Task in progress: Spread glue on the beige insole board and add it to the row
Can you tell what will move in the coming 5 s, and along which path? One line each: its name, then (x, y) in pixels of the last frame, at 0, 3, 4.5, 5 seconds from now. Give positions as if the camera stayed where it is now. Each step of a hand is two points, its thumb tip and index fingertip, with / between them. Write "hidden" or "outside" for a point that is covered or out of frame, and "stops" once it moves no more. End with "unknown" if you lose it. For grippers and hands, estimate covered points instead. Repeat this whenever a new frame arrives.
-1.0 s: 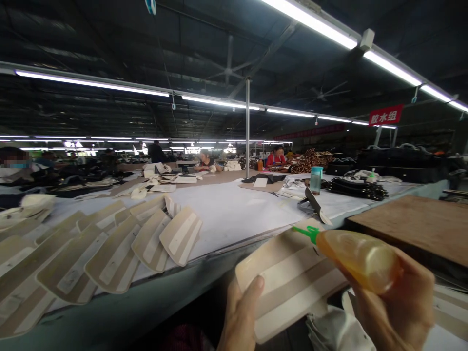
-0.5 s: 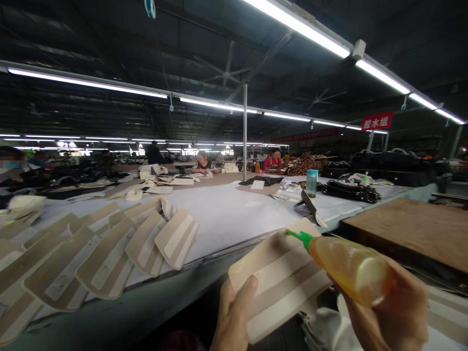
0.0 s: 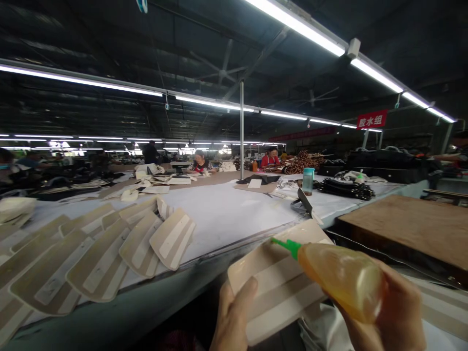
beige striped insole board: (279, 279) (265, 271) (209, 220) (211, 207)
glue bottle with green nozzle: (338, 276) (366, 273) hidden (379, 243)
left hand: (248, 275)/(241, 271) (227, 267)/(219, 259) (209, 223)/(209, 224) (218, 208)/(216, 207)
right hand: (331, 278)/(357, 261) (353, 275)/(408, 255) unknown

